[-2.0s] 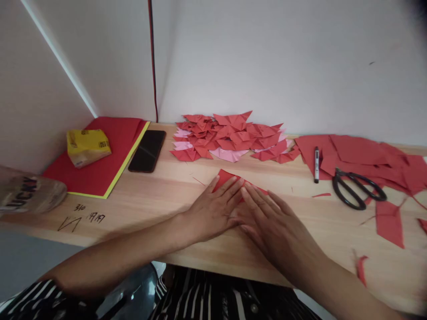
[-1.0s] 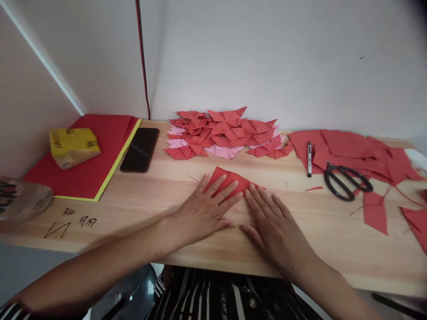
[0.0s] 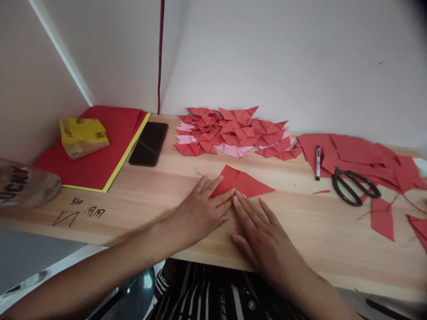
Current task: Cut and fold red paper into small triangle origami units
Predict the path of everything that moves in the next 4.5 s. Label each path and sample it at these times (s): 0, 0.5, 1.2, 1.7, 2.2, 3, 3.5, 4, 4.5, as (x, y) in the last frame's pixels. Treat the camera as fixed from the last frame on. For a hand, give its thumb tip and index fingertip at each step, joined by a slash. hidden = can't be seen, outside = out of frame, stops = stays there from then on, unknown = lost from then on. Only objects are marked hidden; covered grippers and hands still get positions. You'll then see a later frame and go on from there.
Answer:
left hand: (230, 218)/(235, 198) (227, 213)/(236, 199) (223, 215)/(232, 204) (221, 212)/(226, 205) (221, 209)/(226, 204) (220, 213)/(224, 207) stops
right hand: (235, 232)/(233, 199) (250, 225)/(242, 200) (270, 218)/(267, 195) (241, 231)/(231, 204) (250, 222)/(243, 198) (269, 215)/(265, 189) (245, 225)/(237, 198) (276, 213)/(272, 190) (238, 211)/(228, 187)

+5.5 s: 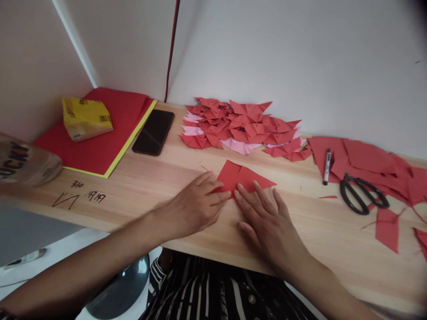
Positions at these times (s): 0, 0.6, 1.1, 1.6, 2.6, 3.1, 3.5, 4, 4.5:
right hand: (242, 218)/(236, 193) (273, 206)/(273, 183) (237, 196)/(247, 203) (234, 194)/(248, 198) (273, 185)/(296, 197) (237, 231)/(229, 198) (258, 217)/(249, 190) (263, 212)/(258, 187) (247, 193)/(244, 169)

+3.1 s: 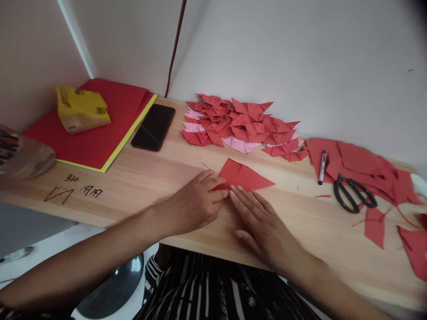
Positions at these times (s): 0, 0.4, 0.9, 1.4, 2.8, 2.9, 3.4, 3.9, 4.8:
folded red paper triangle: (240, 176) (240, 176) (240, 177) (236, 176) (250, 194) (251, 194) (262, 184) (277, 163) (261, 150)
left hand: (222, 206)/(232, 200) (221, 206)/(230, 201) (222, 207)/(230, 201) (221, 207)/(229, 200) (235, 185)/(240, 174) (236, 183)/(242, 171) (244, 174)/(238, 170) (254, 153)/(241, 146) (244, 146)/(235, 135)
right hand: (236, 228)/(230, 195) (257, 214)/(249, 188) (262, 209)/(258, 184) (246, 190)/(244, 167) (261, 173)/(260, 176) (260, 173)/(259, 175) (279, 153)/(269, 167) (339, 143)/(286, 162) (285, 168)/(285, 177)

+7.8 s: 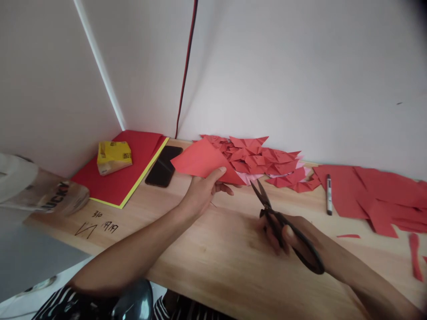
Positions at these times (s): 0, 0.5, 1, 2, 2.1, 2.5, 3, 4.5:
folded red paper triangle: (206, 162) (213, 167) (215, 169) (215, 169) (215, 170) (216, 169) (217, 170) (219, 171)
left hand: (228, 168)/(230, 166) (235, 175)/(236, 174) (237, 178)/(238, 179) (238, 178)/(239, 178) (238, 178)/(239, 178) (238, 179)/(238, 177) (239, 180)/(238, 178) (242, 183)/(240, 181)
right hand: (282, 231)/(267, 236) (274, 232)/(264, 241) (272, 232)/(267, 245) (266, 226)/(273, 249) (265, 226)/(274, 248) (264, 226)/(268, 243) (264, 226)/(267, 244) (261, 234)/(272, 246)

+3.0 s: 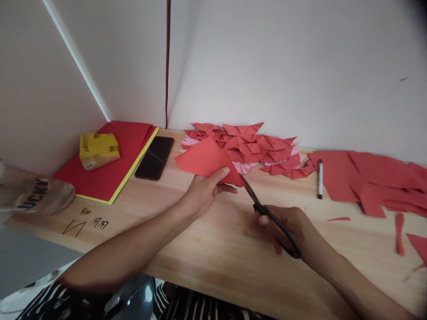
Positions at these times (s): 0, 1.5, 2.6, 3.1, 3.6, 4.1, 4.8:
folded red paper triangle: (208, 160) (211, 161) (213, 166) (214, 166) (216, 167) (217, 168) (219, 171)
left hand: (231, 169)/(230, 167) (234, 172)/(233, 170) (237, 175)/(234, 174) (237, 176)/(232, 170) (241, 178)/(236, 174) stops
right hand: (257, 214)/(260, 232) (254, 223)/(265, 233) (254, 217)/(262, 233) stops

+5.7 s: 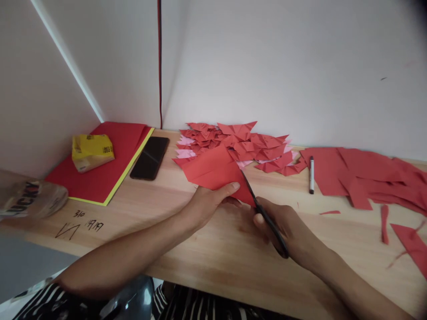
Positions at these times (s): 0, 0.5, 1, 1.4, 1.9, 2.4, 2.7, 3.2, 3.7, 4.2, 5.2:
left hand: (242, 183)/(241, 184) (242, 184)/(241, 186) (242, 184)/(242, 187) (245, 188)/(246, 192) (246, 191)/(247, 195) (246, 190)/(246, 194) (247, 191)/(246, 193) (246, 188)/(246, 187) (246, 189)/(247, 192) stops

